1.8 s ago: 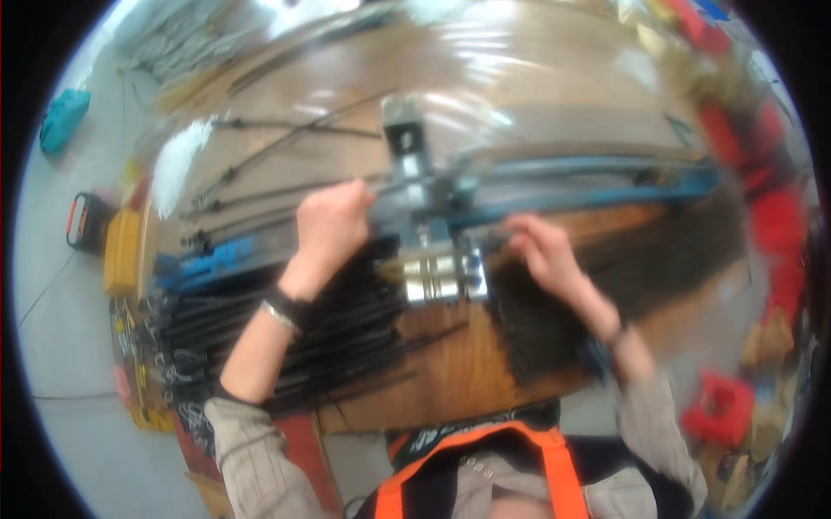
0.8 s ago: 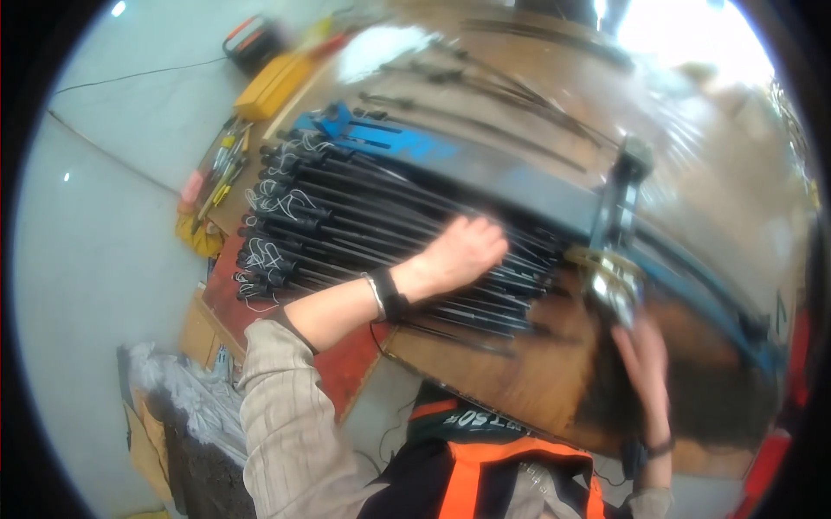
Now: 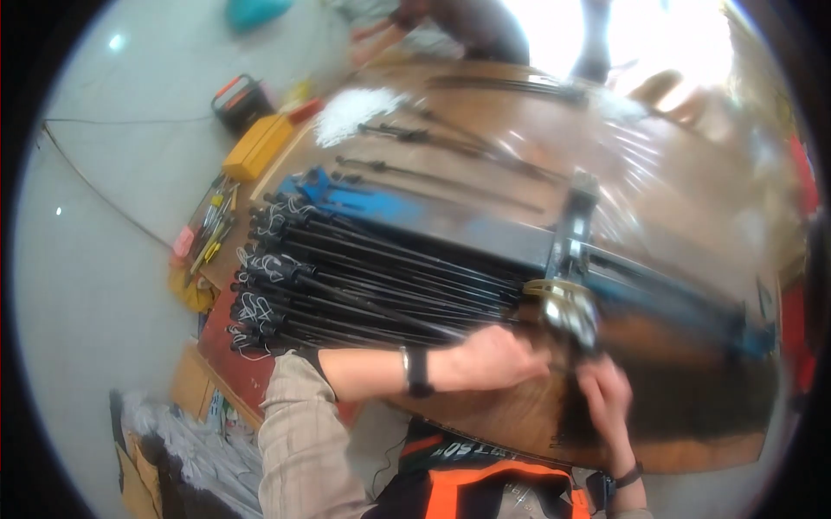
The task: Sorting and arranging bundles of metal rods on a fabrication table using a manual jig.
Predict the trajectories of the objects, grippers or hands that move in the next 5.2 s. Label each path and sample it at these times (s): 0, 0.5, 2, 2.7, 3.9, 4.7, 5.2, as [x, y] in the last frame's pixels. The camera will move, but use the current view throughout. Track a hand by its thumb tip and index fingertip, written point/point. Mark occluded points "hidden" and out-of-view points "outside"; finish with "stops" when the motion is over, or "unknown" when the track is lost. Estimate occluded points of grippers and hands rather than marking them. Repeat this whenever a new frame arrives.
black metal shaft with end fitting: [403, 330] [565, 295] [443, 168] [391, 202] [460, 205] [478, 213] [472, 199]
long thin coil spring: [636, 370] [667, 323] [653, 272] [524, 184] [645, 274] [597, 254] hidden
left hand: [538, 374]/[532, 358] [567, 320]/[600, 311] [450, 180]/[457, 165] [393, 206]/[394, 193] [551, 233]/[538, 227] [537, 232]/[527, 231] [516, 209]/[519, 206]
right hand: [582, 380]/[581, 368] [648, 346]/[669, 328] [656, 303]/[658, 287] [539, 224]/[542, 221] [708, 303]/[709, 300] [620, 331]/[624, 311] [590, 354]/[600, 332]

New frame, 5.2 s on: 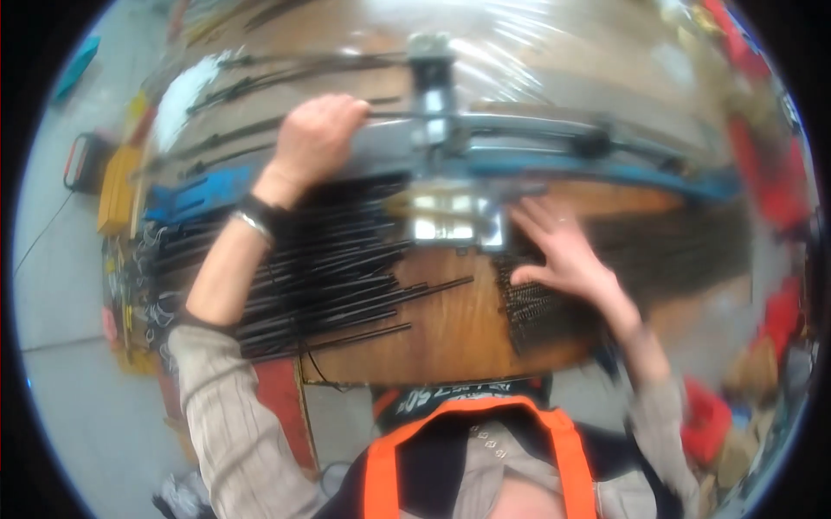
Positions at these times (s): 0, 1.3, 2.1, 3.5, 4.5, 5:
black metal shaft with end fitting: [292, 134] hidden hidden hidden [266, 122] [266, 122]
black metal shaft with end fitting: hidden [351, 292] [533, 201] [361, 195] [187, 147] [197, 202]
long thin coil spring: hidden [618, 275] [663, 235] [576, 204] [465, 73] [363, 84]
left hand: [352, 117]/[353, 112] [419, 293]/[433, 272] [539, 204]/[570, 193] [375, 197]/[418, 164] [182, 162]/[183, 128] [201, 209]/[198, 178]
right hand: [520, 244]/[522, 215] [503, 284]/[506, 273] [642, 218]/[658, 195] [570, 224]/[563, 209] [481, 126]/[478, 114] [389, 121]/[392, 120]

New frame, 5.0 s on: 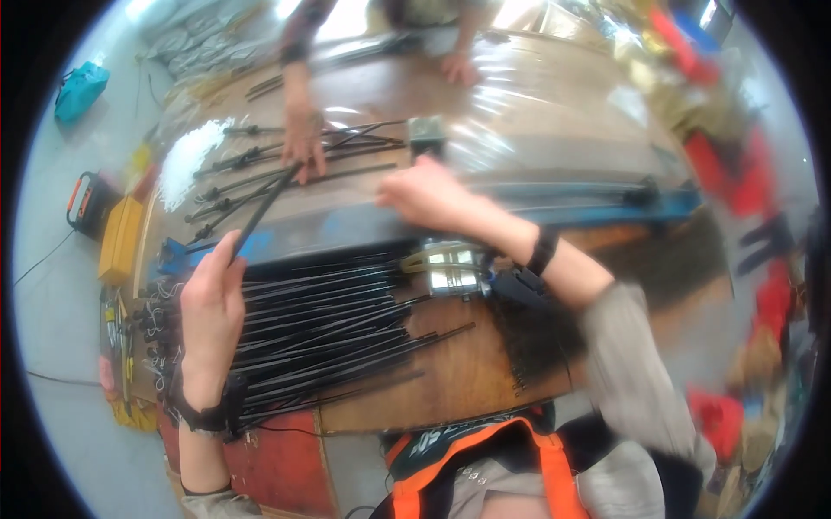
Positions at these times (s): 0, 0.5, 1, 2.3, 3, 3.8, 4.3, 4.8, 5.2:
black metal shaft with end fitting: [231, 256] [293, 227] [306, 218] [322, 210] [310, 196] stops
black metal shaft with end fitting: hidden hidden hidden hidden hidden [343, 380] [394, 367] [421, 332] [482, 293]
long thin coil spring: [370, 162] [521, 193] [533, 184] hidden hidden hidden hidden hidden hidden
long thin coil spring: hidden hidden hidden hidden hidden [606, 297] [629, 316] [615, 304] [629, 300]
left hand: [233, 262]/[233, 233] [376, 213]/[385, 197] [400, 201]/[388, 204] [391, 196]/[387, 195] [349, 272]/[347, 260] [475, 340]/[458, 343] [475, 347]/[462, 351] [493, 337]/[480, 334] [504, 306]/[537, 288]
right hand: [393, 195]/[394, 194] [607, 187]/[607, 185] [608, 187]/[609, 185] [509, 275]/[507, 253] [514, 294]/[515, 290] [516, 323]/[519, 323] [525, 336]/[526, 315] [532, 334]/[521, 297] [545, 297]/[552, 263]

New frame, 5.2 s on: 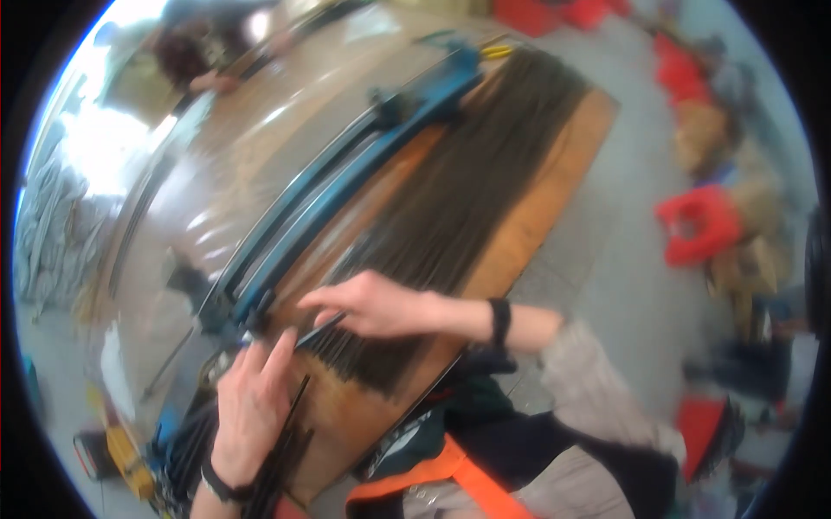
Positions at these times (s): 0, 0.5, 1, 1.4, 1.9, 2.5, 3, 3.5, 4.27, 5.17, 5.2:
black metal shaft with end fitting: [240, 383] [236, 389] [235, 394] [242, 307] [267, 286] [247, 295] [194, 357] [200, 392] [162, 426] [193, 358] [194, 358]
long thin coil spring: [435, 240] [417, 240] [401, 245] [439, 188] [470, 140] [414, 185] [322, 224] [304, 267] [168, 290] [312, 193] [312, 196]
left hand: [280, 368]/[291, 334] [270, 366]/[275, 332] [278, 363]/[289, 327] [277, 293]/[303, 253] [325, 254]/[345, 202] [299, 265]/[316, 228] [210, 336]/[211, 299] [210, 376]/[209, 340] [148, 443]/[136, 430] [201, 320]/[200, 322] [202, 320]/[201, 322]
right hand: [329, 319]/[302, 292] [329, 327]/[312, 304] [328, 326]/[301, 315] [392, 208]/[381, 174] [465, 122]/[470, 121] [398, 182]/[393, 162] [339, 232]/[331, 218] [301, 288]/[286, 264] [194, 313]/[189, 308] [365, 129]/[365, 126] [366, 129]/[367, 127]

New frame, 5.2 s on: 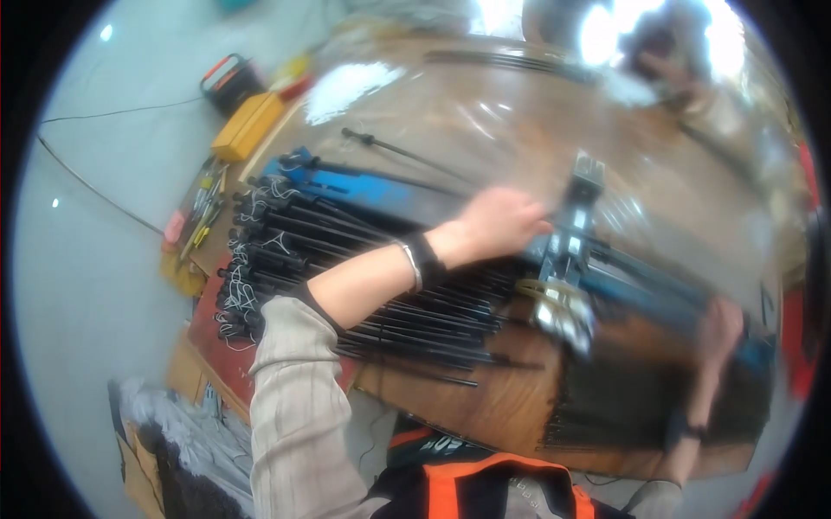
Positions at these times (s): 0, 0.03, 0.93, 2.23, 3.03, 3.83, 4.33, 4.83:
black metal shaft with end fitting: [435, 192] [435, 193] [432, 197] [447, 175] stops
black metal shaft with end fitting: hidden hidden hidden hidden [386, 338] [461, 339] [635, 288] [609, 266]
long thin coil spring: [649, 272] [645, 272] [618, 265] hidden hidden hidden hidden hidden
long thin coil spring: hidden hidden hidden hidden [640, 381] [672, 410] [700, 374] [691, 364]
left hand: [536, 222]/[530, 217] [535, 222]/[528, 218] [527, 223]/[517, 222] [463, 321]/[465, 310] [522, 355]/[514, 350] [563, 390]/[561, 384] [637, 328]/[674, 327] [619, 303]/[649, 299]
right hand: [712, 304]/[714, 303] [711, 304]/[712, 303] [644, 334]/[649, 319] [570, 367]/[585, 360] [575, 378]/[575, 367] [580, 398]/[592, 377] [689, 357]/[712, 345] [678, 361]/[691, 346]

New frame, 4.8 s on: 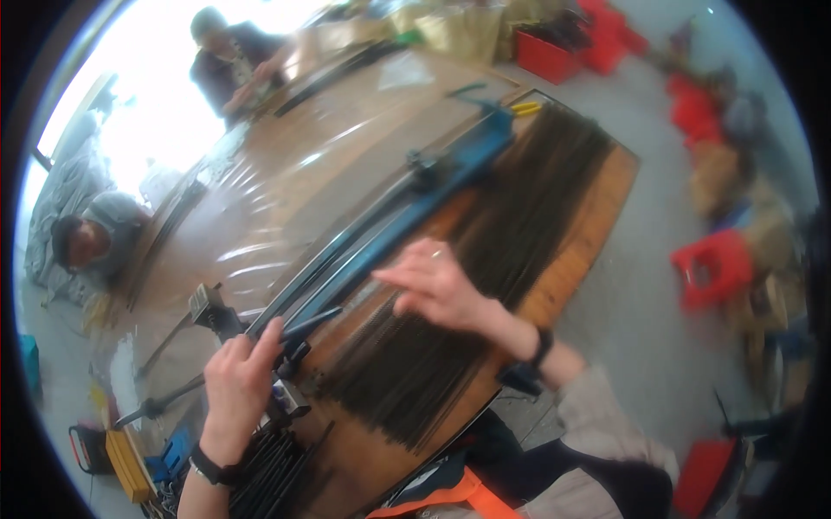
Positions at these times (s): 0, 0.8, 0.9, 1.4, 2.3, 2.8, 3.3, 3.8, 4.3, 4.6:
black metal shaft with end fitting: [227, 367] [137, 403] [147, 419] [174, 451] [194, 411] [192, 408] [193, 402] [202, 411] [187, 395] [180, 402]
long thin coil spring: [396, 279] [249, 284] [202, 304] [192, 325] [346, 241] [353, 236] [280, 300] hidden hidden hidden
left hand: [278, 354]/[285, 323] [136, 418]/[122, 393] [145, 435]/[130, 410] [174, 457]/[157, 436] [237, 356]/[233, 356] [234, 359]/[227, 356] [228, 358]/[227, 366] [235, 369]/[235, 375] [197, 377]/[192, 372] [325, 452]/[312, 446]
right hand: [382, 296]/[369, 279] [281, 309]/[276, 300] [234, 333]/[228, 326] [230, 343]/[231, 344] [413, 181]/[408, 178] [424, 178]/[416, 173] [359, 327]/[341, 314] [341, 350]/[322, 343] [385, 399]/[359, 385] [369, 387]/[357, 382]

